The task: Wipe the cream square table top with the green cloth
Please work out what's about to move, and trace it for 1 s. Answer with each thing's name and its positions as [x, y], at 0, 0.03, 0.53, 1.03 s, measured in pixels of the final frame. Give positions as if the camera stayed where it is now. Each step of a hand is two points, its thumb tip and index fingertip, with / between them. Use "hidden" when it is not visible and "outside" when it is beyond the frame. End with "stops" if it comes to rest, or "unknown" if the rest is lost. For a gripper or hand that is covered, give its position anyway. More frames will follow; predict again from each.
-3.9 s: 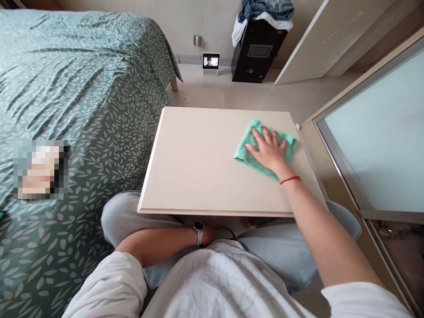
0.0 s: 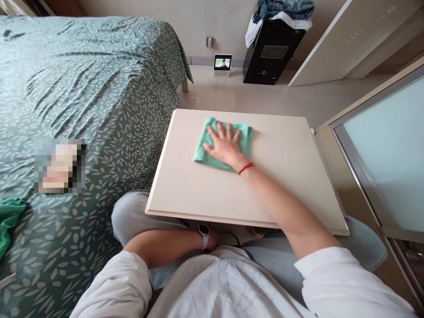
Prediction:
folded mint green cloth: [223, 145] [214, 146] [190, 132] [296, 137]
right hand: [205, 144]/[210, 127] [196, 148]/[199, 130] [174, 133]/[177, 118] [283, 123]/[297, 117]

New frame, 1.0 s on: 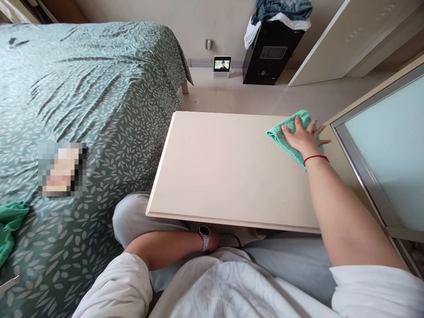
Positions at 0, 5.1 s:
folded mint green cloth: [296, 138] [217, 182]
right hand: [283, 124]/[297, 117] [193, 185]/[195, 162]

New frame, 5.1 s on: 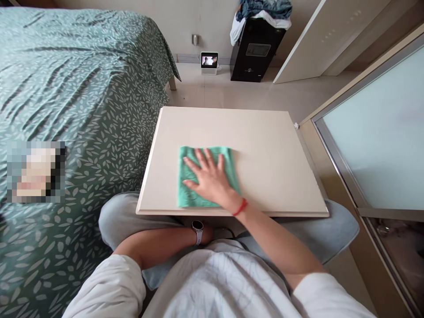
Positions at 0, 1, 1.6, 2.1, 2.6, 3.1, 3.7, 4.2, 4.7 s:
folded mint green cloth: [208, 177] [185, 166] [289, 163] [180, 156] [291, 158] [196, 149] [260, 148] [226, 144] [201, 142]
right hand: [184, 180]/[185, 158] [162, 170]/[163, 148] [272, 151]/[281, 140] [158, 160]/[161, 139] [272, 146]/[279, 135] [177, 151]/[182, 132] [242, 144]/[247, 130] [202, 145]/[211, 127] [179, 147]/[181, 128]

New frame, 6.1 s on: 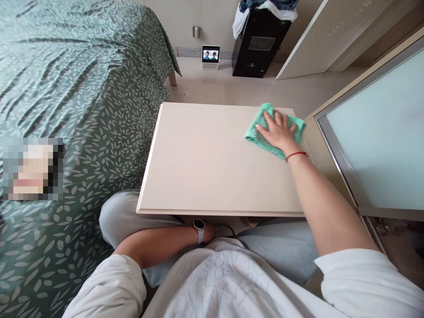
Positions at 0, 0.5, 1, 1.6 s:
folded mint green cloth: [275, 131] [203, 136] [251, 139] [201, 150]
right hand: [256, 124]/[264, 112] [181, 137]/[189, 118] [232, 137]/[235, 121] [178, 154]/[184, 132]

